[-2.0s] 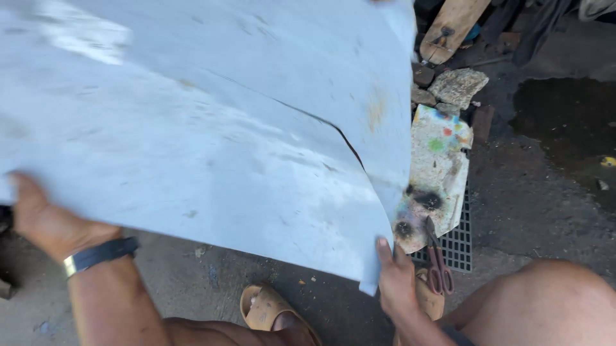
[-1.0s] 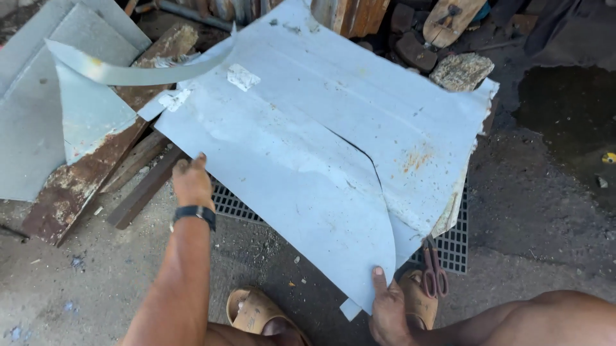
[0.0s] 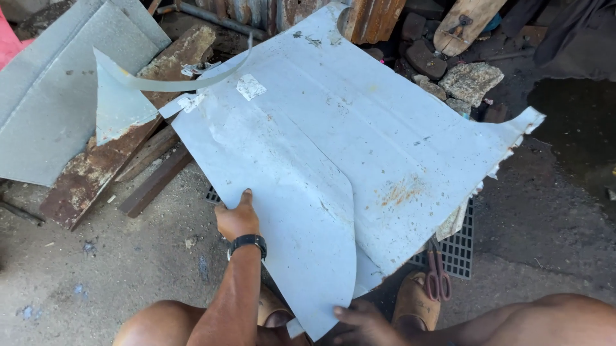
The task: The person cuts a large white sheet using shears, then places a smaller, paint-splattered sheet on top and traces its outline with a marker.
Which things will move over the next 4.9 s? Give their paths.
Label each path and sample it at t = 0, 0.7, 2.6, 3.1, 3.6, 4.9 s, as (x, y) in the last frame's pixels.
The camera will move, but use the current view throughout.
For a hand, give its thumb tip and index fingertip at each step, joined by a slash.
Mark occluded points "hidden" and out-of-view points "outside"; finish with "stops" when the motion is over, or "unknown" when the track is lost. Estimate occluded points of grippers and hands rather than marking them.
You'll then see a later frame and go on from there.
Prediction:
large white metal sheet: (327, 154) (336, 155) (353, 140) (358, 141) (351, 149) (349, 167)
red-handled shears: (436, 271) hidden hidden hidden hidden (403, 222)
left hand: (248, 189)/(223, 204) (253, 187)/(222, 199) (362, 207)/(338, 174) (363, 208)/(338, 174) (360, 208)/(337, 175) (246, 197)/(225, 205)
right hand: (336, 300)/(327, 300) (425, 230)/(437, 234) unknown

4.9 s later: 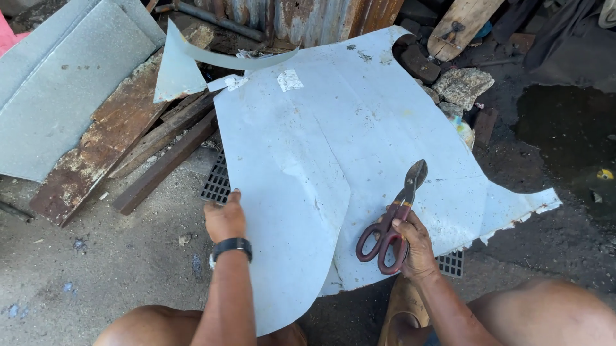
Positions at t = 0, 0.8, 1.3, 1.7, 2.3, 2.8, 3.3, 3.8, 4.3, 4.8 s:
large white metal sheet: (345, 163) (378, 161) (379, 181) (377, 188) (382, 187) (381, 190) (372, 186) (385, 188) (384, 191) (389, 194)
red-handled shears: (397, 216) (399, 241) (394, 236) (417, 232) (410, 225) (408, 226) (403, 224) (415, 221) (414, 226) (419, 227)
left hand: (242, 191)/(221, 199) (287, 181)/(276, 179) (282, 181)/(276, 186) (278, 193)/(272, 198) (369, 297)/(360, 237) (368, 278)/(358, 243) (360, 284)/(353, 274) (357, 259)/(363, 260) (350, 254)/(349, 255) (353, 257)/(369, 287)
right hand: (394, 222)/(391, 206) (394, 246)/(393, 237) (390, 238)/(389, 229) (418, 230)/(409, 224) (412, 227)/(406, 223) (409, 226)/(410, 230) (406, 224)/(404, 226) (420, 217)/(412, 219) (418, 223)/(415, 227) (431, 221)/(407, 234)

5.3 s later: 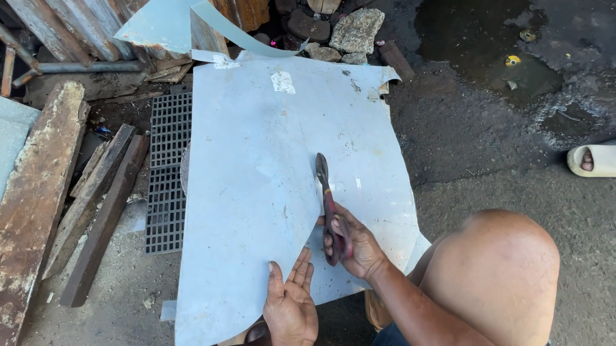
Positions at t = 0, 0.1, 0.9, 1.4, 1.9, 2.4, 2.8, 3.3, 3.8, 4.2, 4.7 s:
large white metal sheet: (294, 187) (293, 187) (294, 188) (294, 190) (295, 184) (297, 184) (300, 178) (300, 166) (275, 139) (250, 161) (254, 180)
red-handled shears: (330, 209) (334, 214) (333, 198) (330, 202) (324, 201) (326, 200) (325, 197) (326, 176) (287, 172) (254, 196) (253, 208)
left hand: (269, 267)/(290, 248) (268, 267)/(289, 249) (270, 267)/(288, 252) (268, 264)/(293, 251) (268, 267)/(297, 249) (286, 274)/(311, 261) (214, 170)/(192, 171) (203, 193)/(202, 200) (173, 231)/(180, 233) (158, 268)/(165, 280) (177, 266)/(178, 278)
right hand: (336, 224)/(327, 208) (343, 219)/(327, 219) (351, 201)/(323, 196) (341, 208)/(322, 207) (325, 215)/(320, 217) (325, 212)/(325, 216) (322, 208)/(320, 211) (328, 179)/(328, 181) (299, 189)/(289, 170) (261, 207)/(255, 195) (256, 218)/(259, 211)

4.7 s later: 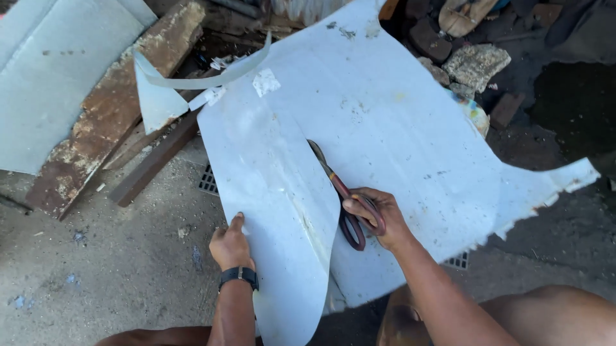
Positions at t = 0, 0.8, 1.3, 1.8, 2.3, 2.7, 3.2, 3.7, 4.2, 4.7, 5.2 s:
large white metal sheet: (332, 163) (333, 171) (341, 173) (332, 175) (333, 172) (330, 171) (331, 172) (329, 171) (325, 166) stops
red-handled shears: (344, 192) (338, 195) (330, 194) (330, 188) (329, 185) (330, 186) (331, 184) stops
left hand: (244, 212)/(235, 223) (328, 253)/(310, 202) (316, 252)/(304, 203) (316, 251)/(306, 203) (314, 249)/(306, 202) (318, 248)/(310, 202) (317, 247)/(310, 202) (319, 246)/(313, 201) (326, 228)/(305, 192) (225, 190)/(210, 202) (247, 194)/(214, 201)
right hand: (343, 204)/(346, 197) (339, 209)/(346, 204) (325, 196)/(326, 202) (324, 198)/(333, 195) (324, 200)/(334, 192) (329, 197)/(335, 195) (332, 194)/(335, 193) (330, 194)/(332, 198) (340, 195)/(336, 200) stops

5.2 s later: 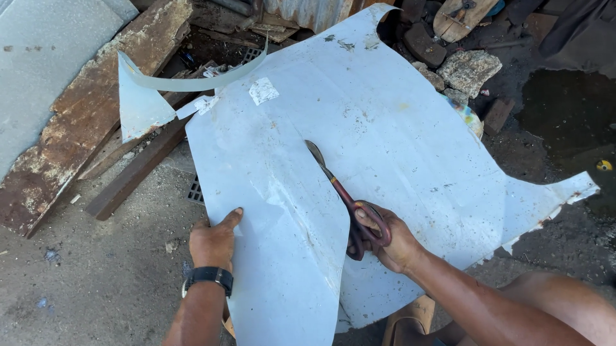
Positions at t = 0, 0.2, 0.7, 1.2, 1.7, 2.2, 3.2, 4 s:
left hand: (249, 209)/(211, 216) (302, 225)/(253, 198) (338, 268)/(311, 205) (342, 266)/(318, 204) (346, 266)/(321, 205) (347, 263)/(324, 206) (352, 266)/(329, 205) (348, 258)/(331, 201)
right hand: (354, 208)/(347, 210) (357, 213)/(348, 213) (356, 218)/(342, 209) (354, 204)/(342, 215) (354, 204)/(336, 209) (358, 204)/(347, 203) (376, 199)/(350, 203) (345, 195)/(346, 198)

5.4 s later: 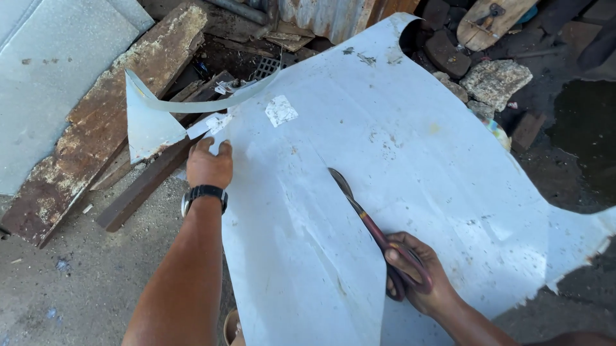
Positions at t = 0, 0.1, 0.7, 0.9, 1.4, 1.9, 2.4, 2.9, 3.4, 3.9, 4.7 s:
large white metal sheet: (366, 197) (369, 197) (362, 200) (363, 200) (358, 195) (357, 209) (359, 207) (361, 209) (362, 222) (360, 229) (357, 222)
red-handled shears: (377, 234) (377, 233) (372, 237) (374, 238) (378, 243) (382, 254) (381, 256) (380, 256) (382, 256) (384, 253) (467, 289)
left hand: (226, 142)/(213, 139) (234, 121)/(218, 122) (200, 147)/(182, 160) (202, 149)/(194, 165) (189, 146)/(194, 160) (202, 159)/(184, 171) (255, 172)/(215, 157) outside outside outside outside/(417, 331)
right hand: (388, 250)/(381, 249) (387, 252)/(383, 250) (386, 257)/(380, 253) (387, 256)/(383, 252) (389, 270)/(388, 260) (398, 270)/(374, 253) (393, 277)/(374, 262) (392, 274)/(379, 266) (393, 274)/(395, 279) (413, 277)/(388, 265) (501, 309)/(468, 281)

